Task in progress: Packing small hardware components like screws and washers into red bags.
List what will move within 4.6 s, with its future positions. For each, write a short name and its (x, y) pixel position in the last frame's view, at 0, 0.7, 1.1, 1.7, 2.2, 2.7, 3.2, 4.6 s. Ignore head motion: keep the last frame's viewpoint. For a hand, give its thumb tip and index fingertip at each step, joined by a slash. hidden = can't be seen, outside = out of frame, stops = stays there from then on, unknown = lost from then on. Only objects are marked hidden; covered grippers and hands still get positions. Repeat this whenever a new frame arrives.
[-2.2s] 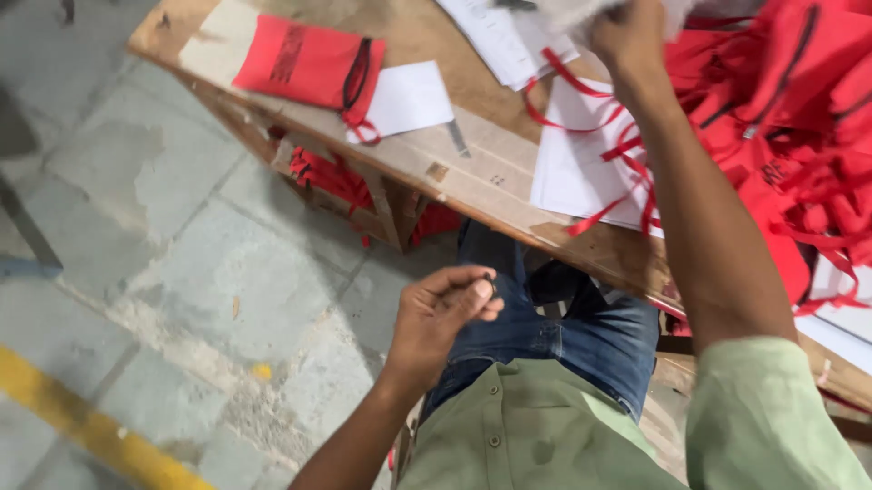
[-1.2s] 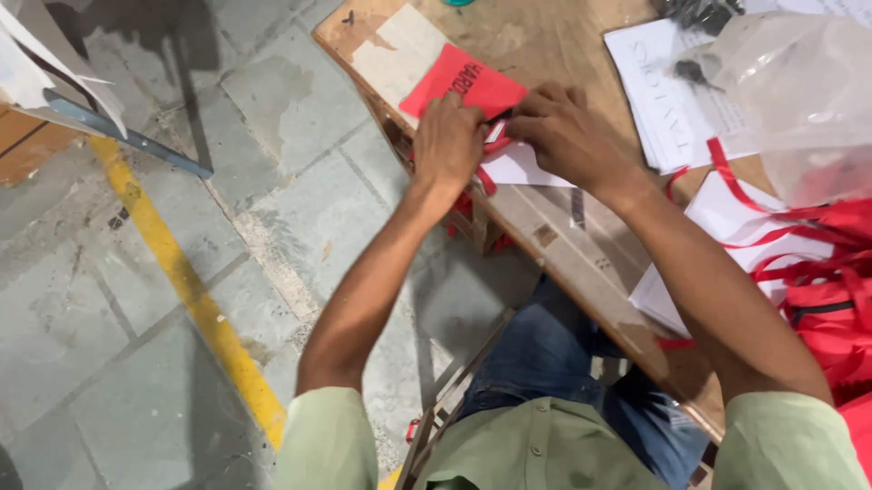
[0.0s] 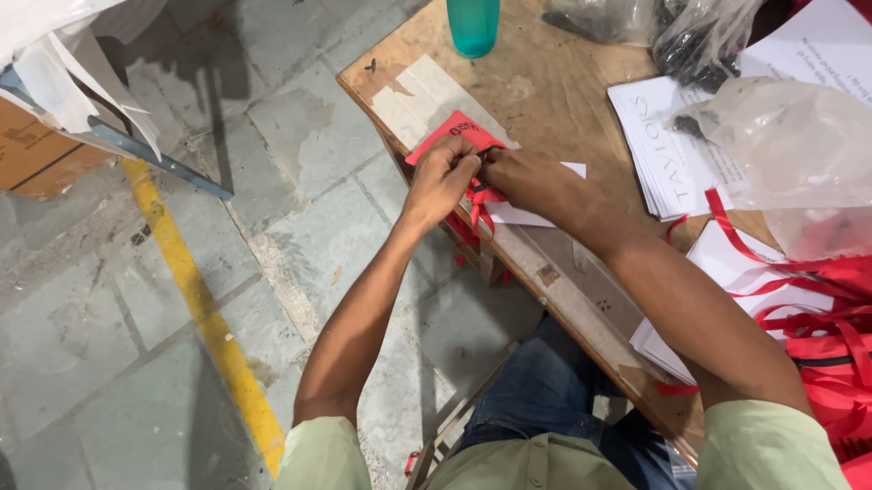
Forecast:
red zippered hardware pouch: (459, 144) (467, 164) (464, 160) (467, 165) (464, 181) (473, 163) (483, 163) (474, 159)
small clear plastic packet: hidden hidden hidden hidden hidden (517, 159) (620, 137) (645, 199)
left hand: (473, 159)/(470, 161) (450, 154)/(450, 125) (442, 147)/(454, 133) (436, 157)/(458, 134) (436, 164)/(456, 139) (444, 168)/(458, 137) (435, 159)/(449, 130) (515, 181)/(506, 178)
right hand: (502, 182)/(495, 180) (502, 201)/(504, 192) (504, 175)/(506, 174) (513, 182)/(518, 182) (498, 191)/(505, 185) (537, 147)/(522, 144) (675, 114)/(668, 109) (679, 194)/(673, 181)

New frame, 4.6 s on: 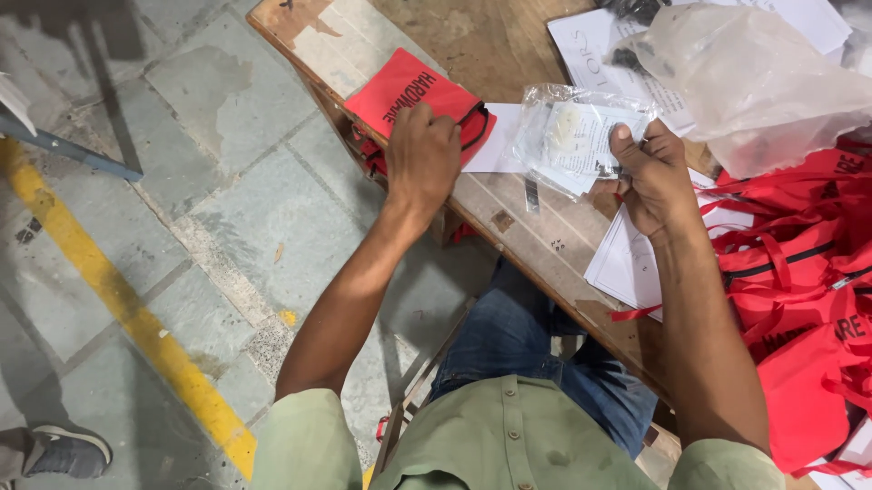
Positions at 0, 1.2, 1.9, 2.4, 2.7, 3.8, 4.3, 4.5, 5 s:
red zippered hardware pouch: (416, 105) (420, 111) (397, 121) (405, 120) (407, 117) (469, 173) (522, 196) (541, 189) (543, 215)
small clear plastic packet: (586, 136) (568, 154) stops
left hand: (460, 131)/(451, 129) (404, 104)/(396, 105) (372, 140)/(371, 143) (374, 132)/(373, 135) (378, 128)/(376, 131) (405, 153)/(474, 153) (449, 163)/(497, 157) (452, 167)/(515, 157) (463, 158)/(499, 159)
right hand: (616, 128)/(609, 116) (466, 149)/(457, 131) (457, 160)/(448, 148) (467, 162)/(454, 148) (466, 159)/(454, 138) (526, 170)/(496, 168) (606, 225)/(587, 211) (602, 275)/(592, 247) (551, 290)/(556, 275)

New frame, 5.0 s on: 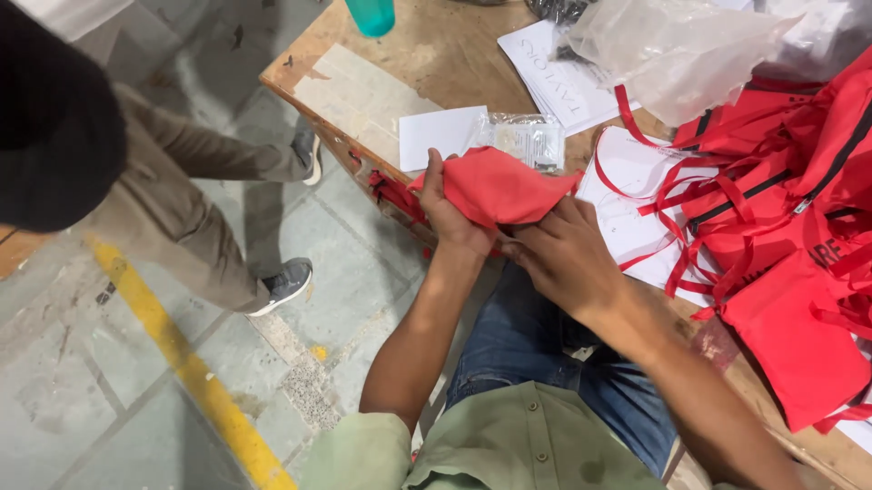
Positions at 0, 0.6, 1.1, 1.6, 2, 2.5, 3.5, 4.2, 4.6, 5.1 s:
red zippered hardware pouch: (501, 186) (458, 138) (478, 107) (478, 108) (477, 106) (484, 101) (439, 98) (439, 104) (513, 80) (505, 83)
handful of black screws and washers: hidden hidden hidden hidden hidden hidden (496, 161) (535, 169) (559, 165) (590, 208)
black Allen key: hidden hidden hidden hidden hidden hidden (471, 166) hidden hidden (551, 227)
left hand: (428, 152)/(461, 150) (416, 117)/(396, 104) (477, 72)/(459, 63) (499, 85)/(473, 36) (500, 90)/(478, 31) (519, 95)/(498, 37) (374, 41)/(423, 67) (408, 76)/(405, 74) (466, 86)/(443, 90) (466, 187)/(481, 194)
right hand: (515, 249)/(516, 234) (513, 130)/(496, 114) (512, 122)/(498, 104) (510, 137)/(498, 128) (508, 139)/(494, 129) (515, 126)/(501, 114) (510, 135)/(497, 128) (562, 143)/(552, 152) (564, 135)/(557, 146) (593, 177)/(582, 171)

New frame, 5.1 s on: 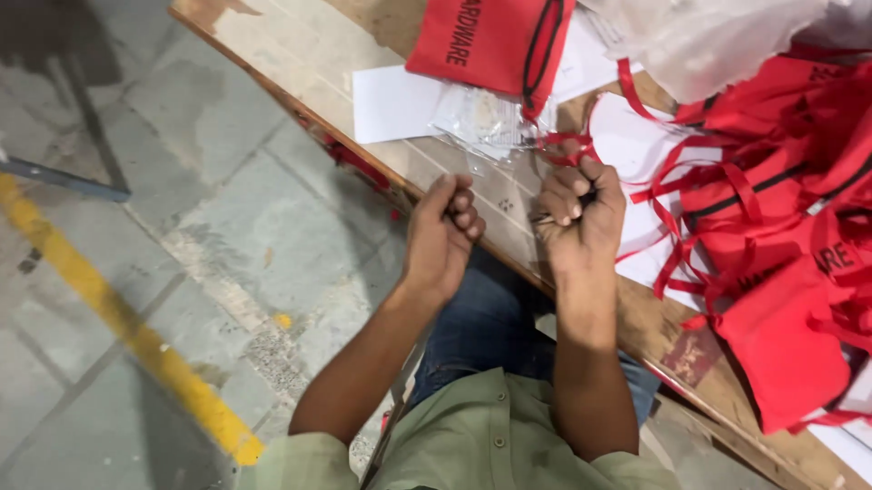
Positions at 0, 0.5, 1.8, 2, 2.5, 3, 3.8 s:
handful of black screws and washers: (586, 197) (562, 271) (565, 317) (556, 325) (547, 330) stops
black screw and washer pair: hidden (497, 287) (484, 348) (481, 349) (478, 351) stops
black Allen key: (542, 218) hidden (528, 325) (519, 334) (510, 343) stops
left hand: (447, 176)/(464, 184) (469, 250)/(518, 234) (439, 306)/(505, 271) (436, 308)/(504, 273) (437, 311)/(492, 272) stops
right hand: (590, 162)/(578, 154) (571, 230)/(546, 226) (621, 289)/(576, 273) (614, 299)/(563, 266) (621, 317)/(542, 262) (629, 321)/(542, 266) (635, 317)/(543, 260)

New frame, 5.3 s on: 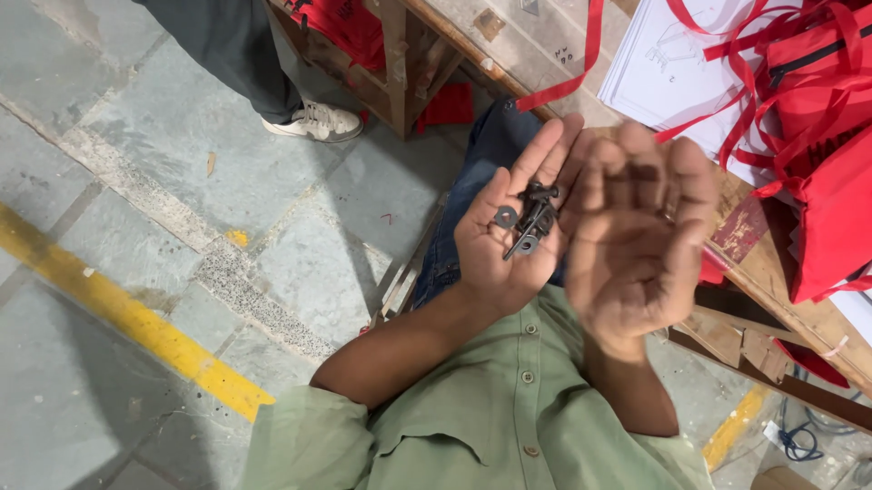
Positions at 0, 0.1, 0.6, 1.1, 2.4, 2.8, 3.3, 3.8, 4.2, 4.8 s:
handful of black screws and washers: (531, 218) (531, 218) (522, 222) (494, 226) (513, 228) (516, 231) (523, 235) (527, 237) (506, 238) (531, 244)
black Allen key: (523, 240) (523, 240) (536, 140) (550, 36) (533, 49) stops
few black screws: hidden hidden hidden hidden hidden (602, 176) (607, 201) hidden hidden hidden
left hand: (497, 167)/(555, 128) (498, 167)/(560, 122) (504, 176)/(557, 143) (469, 180)/(518, 144) (485, 176)/(543, 146) (488, 178)/(551, 144) (505, 204)/(562, 144) (502, 208)/(561, 153) (498, 209)/(544, 157) (514, 209)/(573, 160)
right hand: (686, 237)/(657, 171) (630, 247)/(637, 200) (539, 241)/(540, 227) (577, 63)/(579, 47) (548, 228)/(533, 195) (593, 185)/(582, 178) (627, 200)/(608, 184) (588, 217)/(559, 208) (570, 202)/(545, 203) (618, 234)/(596, 231)

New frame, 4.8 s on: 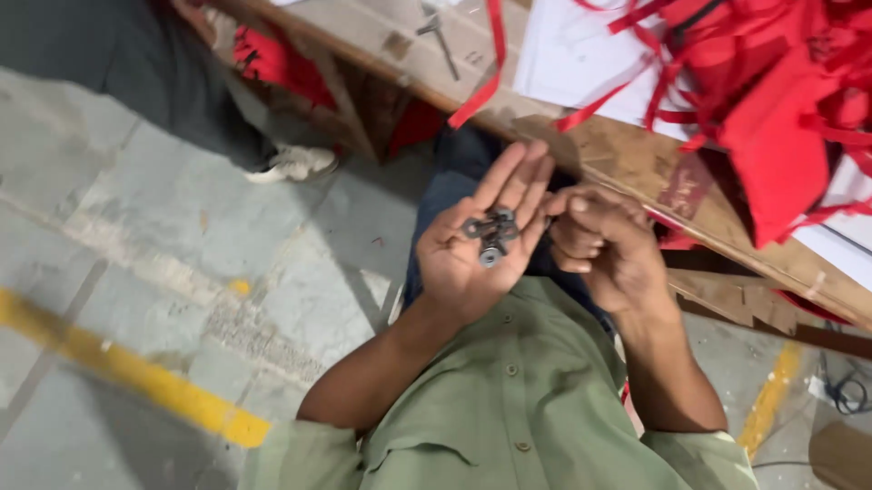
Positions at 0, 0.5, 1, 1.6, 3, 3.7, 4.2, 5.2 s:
handful of black screws and washers: (492, 234) (496, 242) (498, 246) (503, 249) (505, 244) (506, 244) (504, 245) (515, 238)
left hand: (465, 204)/(519, 144) (474, 205)/(535, 152) (481, 202)/(538, 155) (485, 200)/(542, 154) (479, 190)/(543, 151) (479, 189)/(543, 154) (478, 192)/(539, 156) (489, 195)/(525, 174)
right hand: (578, 208)/(556, 209) (524, 236)/(521, 211) (522, 236)/(514, 207) (540, 201)/(537, 166) (534, 279)/(526, 266) (506, 299)/(500, 268) (682, 220)/(596, 209) (608, 254)/(554, 174)

